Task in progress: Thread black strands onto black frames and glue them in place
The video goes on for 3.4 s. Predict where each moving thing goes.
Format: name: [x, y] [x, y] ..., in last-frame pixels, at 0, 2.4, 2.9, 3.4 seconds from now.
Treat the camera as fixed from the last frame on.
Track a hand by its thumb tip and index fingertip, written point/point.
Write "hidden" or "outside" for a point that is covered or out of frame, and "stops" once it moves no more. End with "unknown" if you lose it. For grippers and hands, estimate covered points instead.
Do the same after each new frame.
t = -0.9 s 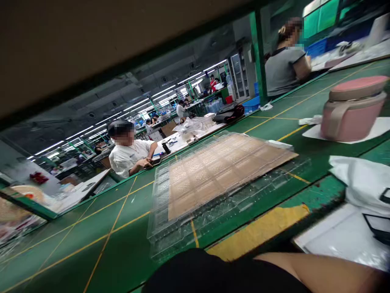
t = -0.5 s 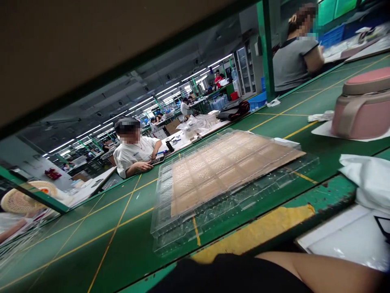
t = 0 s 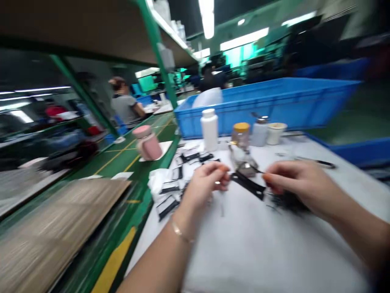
black plastic frame: [247, 184] hidden hidden [251, 171]

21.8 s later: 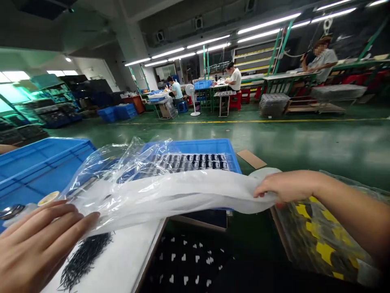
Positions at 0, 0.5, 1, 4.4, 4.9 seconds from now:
white foam sheet: [189, 194] [181, 201] [196, 204] [241, 186] [212, 169]
clear plastic film: [122, 169] [133, 181] [165, 174] [249, 171] [239, 152]
right hand: [275, 200]/[261, 197] [207, 184]/[199, 174] [229, 154]/[221, 157] unknown

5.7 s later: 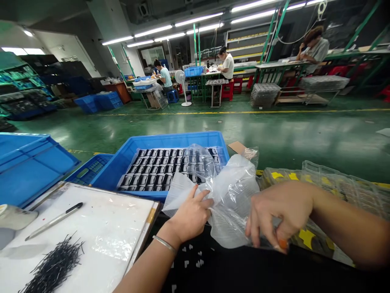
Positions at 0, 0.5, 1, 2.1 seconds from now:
white foam sheet: [222, 199] [224, 209] [221, 201] [200, 191]
clear plastic film: [219, 179] [215, 185] [213, 172] [200, 162]
left hand: [206, 217]/[206, 219] [210, 223]/[209, 224] [206, 227]/[211, 228] [157, 187]/[156, 185]
right hand: [284, 249]/[298, 268] [183, 164]/[187, 151] [207, 132]/[209, 131] [163, 180]/[167, 185]

